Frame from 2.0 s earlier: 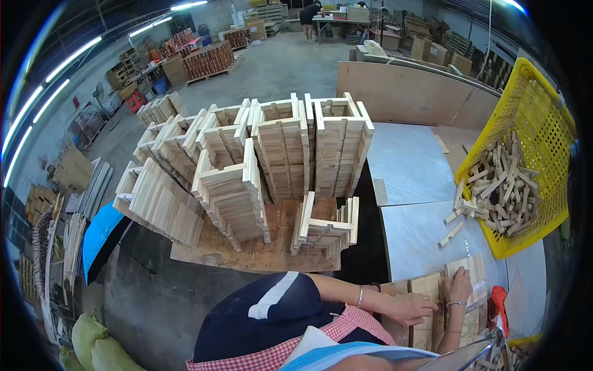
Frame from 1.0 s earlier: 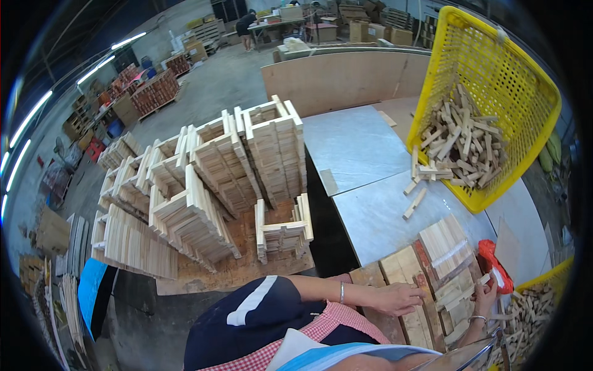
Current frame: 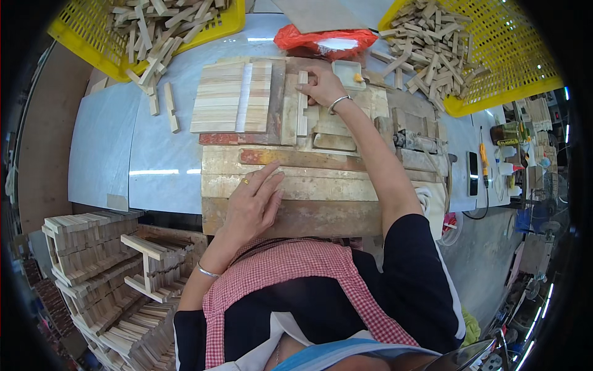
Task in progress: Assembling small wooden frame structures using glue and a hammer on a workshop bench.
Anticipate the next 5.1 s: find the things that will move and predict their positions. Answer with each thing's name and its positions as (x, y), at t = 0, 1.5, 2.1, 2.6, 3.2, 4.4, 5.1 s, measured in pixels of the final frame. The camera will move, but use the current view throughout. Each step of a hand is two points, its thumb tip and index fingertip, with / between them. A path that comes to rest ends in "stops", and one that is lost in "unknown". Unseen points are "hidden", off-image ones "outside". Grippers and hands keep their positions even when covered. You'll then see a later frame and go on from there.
notched wooden side rail: (302, 102) hidden (297, 109) (296, 109) (294, 117) stops
notched wooden crossbar: hidden hidden (397, 58) (375, 68) (331, 111) (329, 133) (328, 138)
left hand: (278, 193)/(279, 177) (315, 131)/(312, 123) (286, 128)/(301, 113) (281, 124)/(298, 112) (282, 121)/(296, 111) (355, 175)/(348, 133) (351, 178)/(347, 144)
right hand: (295, 88)/(303, 74) (366, 88)/(362, 89) (380, 73)/(376, 71) (387, 61)/(384, 56) (356, 114)/(355, 105) (337, 94)/(332, 88) (232, 51)/(234, 36)

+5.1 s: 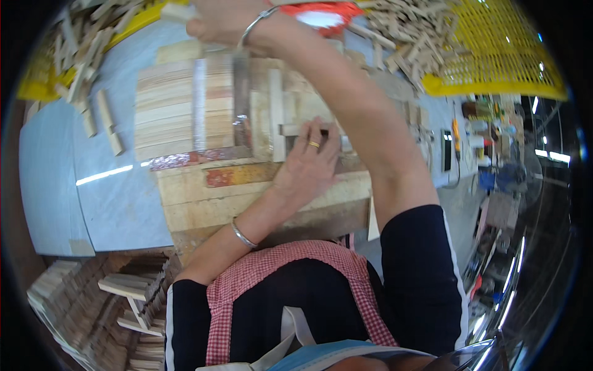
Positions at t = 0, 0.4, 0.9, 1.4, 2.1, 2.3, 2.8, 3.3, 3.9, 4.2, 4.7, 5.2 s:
notched wooden side rail: (277, 114) (277, 114) (277, 114) (277, 114) (277, 114) (277, 114) (277, 114) (277, 114) (277, 114) (317, 94) (293, 97) (282, 104)
notched wooden crossbar: (310, 132) (317, 129) (320, 128) (318, 128) (314, 126) (314, 127) (314, 128) (311, 128) (313, 130) (354, 107) (324, 118) (319, 123)
notched wooden side rail: (183, 14) (379, 123) (374, 134) (367, 126) (369, 126) (377, 132) (377, 132) (377, 132) (377, 132) (405, 106) (374, 124) (359, 120)
white wiping cloth: (393, 195) (393, 195) (393, 195) (393, 195) (393, 195) (393, 195) (390, 193) (353, 135) (348, 115) (395, 185) stops
left hand: (337, 177)/(333, 139) (334, 175)/(341, 132) (333, 171)/(341, 129) (336, 173)/(346, 133) (338, 175)/(355, 144) (337, 175)/(355, 145) (334, 164)/(331, 128) (333, 171)/(332, 131) (332, 152)/(332, 134) (351, 120)/(346, 113) (319, 132)/(322, 135) (320, 136)/(322, 120)
right hand: (190, 31)/(192, 11) (358, 87)/(362, 68) (346, 90)/(351, 75) (337, 87)/(343, 76) (341, 86)/(341, 77) (372, 110)/(374, 98) (383, 195)/(390, 179) (359, 136)/(358, 119) (345, 109)/(347, 99) (392, 182)/(394, 174) (377, 193)/(391, 173) (386, 188)/(392, 173)

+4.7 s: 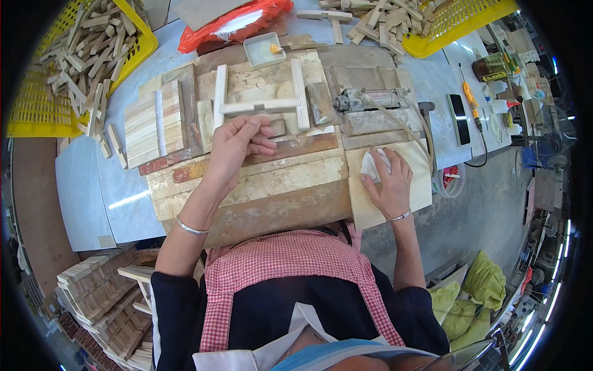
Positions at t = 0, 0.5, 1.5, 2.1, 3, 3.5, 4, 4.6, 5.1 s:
notched wooden side rail: (220, 97) (218, 105) (216, 115) (216, 115) (216, 115) (216, 115) (216, 115) (216, 115) (211, 103)
notched wooden crossbar: (261, 106) (266, 112) (260, 120) (260, 117) (260, 118) (259, 117) (265, 119) (260, 115) (258, 113)
notched wooden side rail: (300, 95) (296, 98) (293, 95) (293, 95) (293, 95) (293, 95) (293, 95) (293, 95) (287, 97)
white wiping cloth: (373, 165) (371, 159) (229, 102) (380, 169) stops
claw hammer: (426, 115) (426, 115) (426, 115) (426, 115) (363, 95) (320, 112) (244, 116) (436, 94) (425, 120)
left hand: (255, 120)/(267, 123) (271, 124)/(269, 109) (295, 161)/(275, 127) (288, 157)/(268, 115) (290, 156)/(271, 115) (291, 158)/(271, 115) (295, 161)/(277, 124) (291, 153)/(272, 114) (254, 116)/(252, 110)
right hand: (365, 175)/(375, 150) (370, 168)/(372, 149) (238, 106)/(230, 97) (435, 136)/(442, 127) (363, 130)/(368, 104) (333, 138)/(334, 115) (269, 135)/(263, 113) (434, 125)/(437, 113) (425, 132)/(431, 126)

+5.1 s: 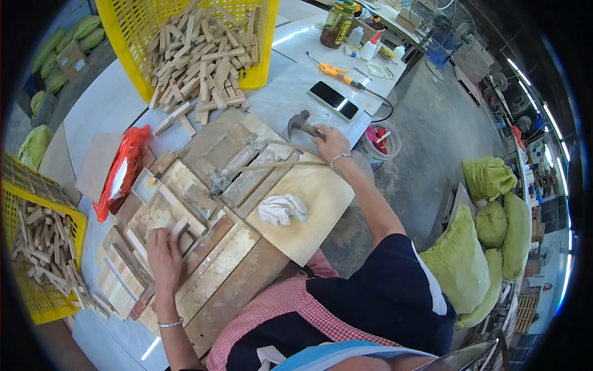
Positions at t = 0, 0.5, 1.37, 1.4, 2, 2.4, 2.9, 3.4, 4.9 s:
notched wooden side rail: (140, 248) (148, 246) (166, 240) (166, 240) (163, 242) (164, 241) (141, 222) (142, 230) (151, 253)
notched wooden crossbar: (173, 233) (142, 230) (156, 229) (156, 227) (156, 229) (150, 223) (162, 211) (160, 220) (164, 248)
notched wooden side rail: (182, 210) (129, 205) (148, 213) (148, 212) (149, 213) (138, 204) (177, 175) (178, 190) (173, 208)
claw hammer: (306, 128) (308, 109) (169, 182) (167, 182) (152, 154) (187, 134) (306, 118) (315, 112) (305, 127)
left hand: (172, 238)/(169, 233) (153, 220)/(148, 211) (171, 220)/(161, 208) (171, 220)/(162, 208) (170, 219)/(161, 208) (162, 214)/(157, 202) (173, 198)/(172, 192) (176, 215)/(171, 207) (216, 247)/(182, 233)
right hand: (312, 138)/(314, 127) (317, 128)/(317, 119) (197, 201)/(181, 178) (194, 202)/(179, 181) (179, 198)/(167, 176) (213, 178)/(204, 159) (313, 136)/(312, 130) (321, 123)/(322, 122) (181, 244)/(163, 245)

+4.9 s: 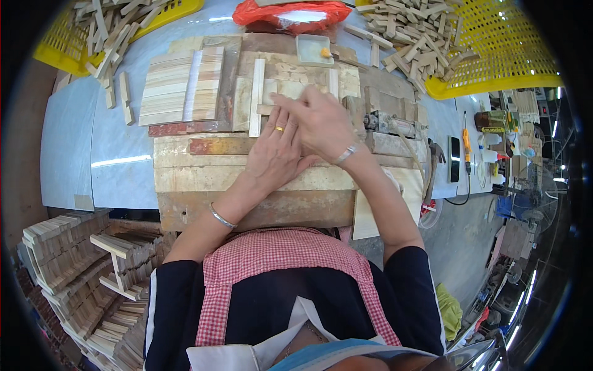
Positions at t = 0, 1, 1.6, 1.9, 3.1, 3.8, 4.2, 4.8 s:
notched wooden side rail: (257, 97) (135, 181) (111, 286) (108, 290) (113, 291) stops
notched wooden crossbar: (292, 111) (122, 104) (114, 265) (113, 269) stops
notched wooden side rail: (334, 95) (137, 62) (109, 241) (109, 247) stops
white wiping cloth: (393, 181) (382, 179) (384, 184) hidden hidden (380, 186) stops
notched wooden side rail: hidden hidden hidden hidden (265, 82) (260, 81) (258, 84) (259, 94)
notched wooden crossbar: (369, 36) (369, 36) (369, 36) (369, 36) (369, 36) (364, 32) (370, 33) (291, 112)
left hand: (315, 158)/(303, 116) (127, 110)/(137, 100) (119, 259)/(113, 257) (121, 266)/(114, 262) (194, 132)/(197, 112) (253, 118)/(263, 104) (248, 120)/(263, 104) (245, 108)/(261, 95)
right hand: (297, 123)/(279, 105) (382, 182)/(388, 168) (395, 164)/(398, 149) (316, 120)/(310, 103) (259, 68)/(266, 52) (363, 38)/(359, 31) (385, 49)/(385, 42) (322, 122)/(312, 109)

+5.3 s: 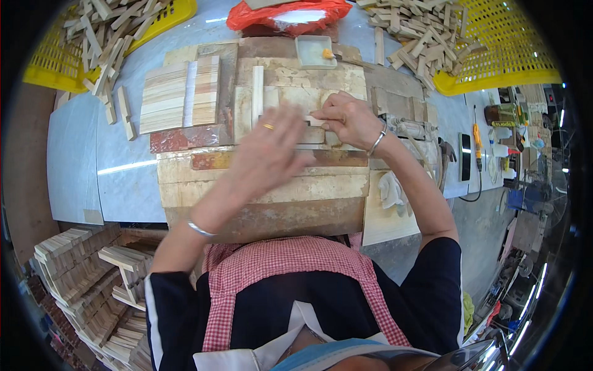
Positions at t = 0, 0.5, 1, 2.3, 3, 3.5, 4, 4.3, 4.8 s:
white wiping cloth: (390, 190) (390, 190) (390, 190) (390, 190) (390, 190) (390, 190) (389, 186) (361, 141) (260, 114)
notched wooden side rail: hidden hidden (177, 57) (350, 110) (349, 113) (339, 111) (338, 106) stops
left hand: (310, 158)/(300, 119) (319, 167)/(311, 127) (339, 160)/(332, 116) (323, 166)/(316, 121) (332, 171)/(341, 132) (325, 171)/(339, 134) (318, 165)/(312, 121) (316, 166)/(310, 123) (318, 170)/(308, 137)
right hand: (327, 126)/(315, 115) (217, 63)/(211, 54) (186, 52)/(180, 42) (337, 77)/(347, 63) (335, 81)/(343, 74) (336, 80)/(337, 68) (388, 186)/(395, 170) (358, 144)/(361, 133) (260, 114)/(261, 108)

